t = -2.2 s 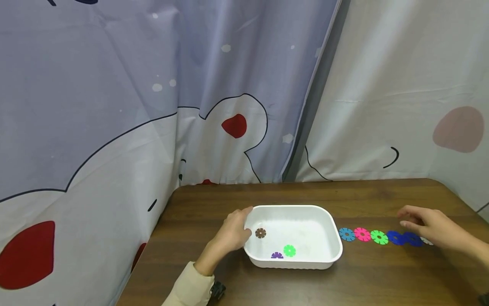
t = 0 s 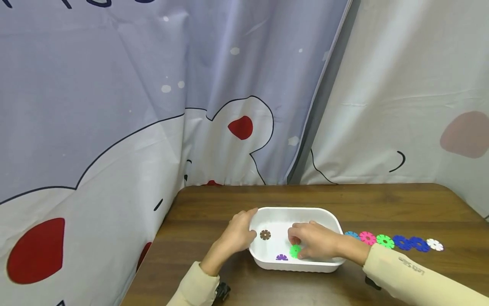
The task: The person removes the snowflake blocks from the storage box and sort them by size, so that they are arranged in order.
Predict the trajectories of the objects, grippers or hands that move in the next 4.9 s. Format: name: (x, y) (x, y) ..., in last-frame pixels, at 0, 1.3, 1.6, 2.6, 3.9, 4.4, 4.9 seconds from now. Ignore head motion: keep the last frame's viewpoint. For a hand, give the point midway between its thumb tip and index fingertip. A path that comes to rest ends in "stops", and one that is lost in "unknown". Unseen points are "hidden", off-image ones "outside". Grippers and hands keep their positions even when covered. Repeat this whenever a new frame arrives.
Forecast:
green snowflake block: (296, 251) (339, 227) (355, 227) (419, 229) hidden (450, 246) (450, 246)
right hand: (294, 250) (332, 227) (347, 226) (411, 227) unknown

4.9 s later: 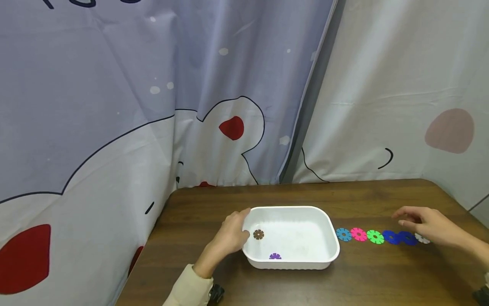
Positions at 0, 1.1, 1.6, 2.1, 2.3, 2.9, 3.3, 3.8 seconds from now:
purple snowflake block: (275, 257) (275, 257) (275, 257) (275, 257) (275, 256) (287, 234) (314, 222) (348, 213)
right hand: (391, 220) (306, 226) (277, 248) (270, 255) (272, 255) (282, 237) (308, 223) (340, 214)

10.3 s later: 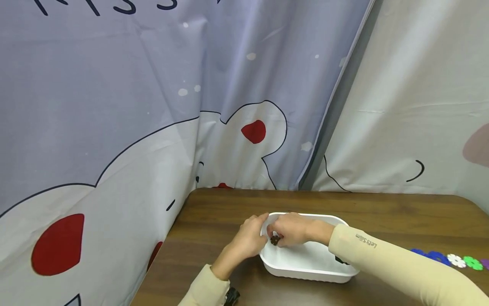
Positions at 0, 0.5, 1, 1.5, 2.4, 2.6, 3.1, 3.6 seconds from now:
brown snowflake block: (275, 240) (279, 236) (290, 226) (309, 220) (346, 222) (353, 224) (386, 223) hidden
right hand: (273, 240) (279, 236) (286, 226) (302, 220) (339, 221) (346, 220) (374, 221) unknown

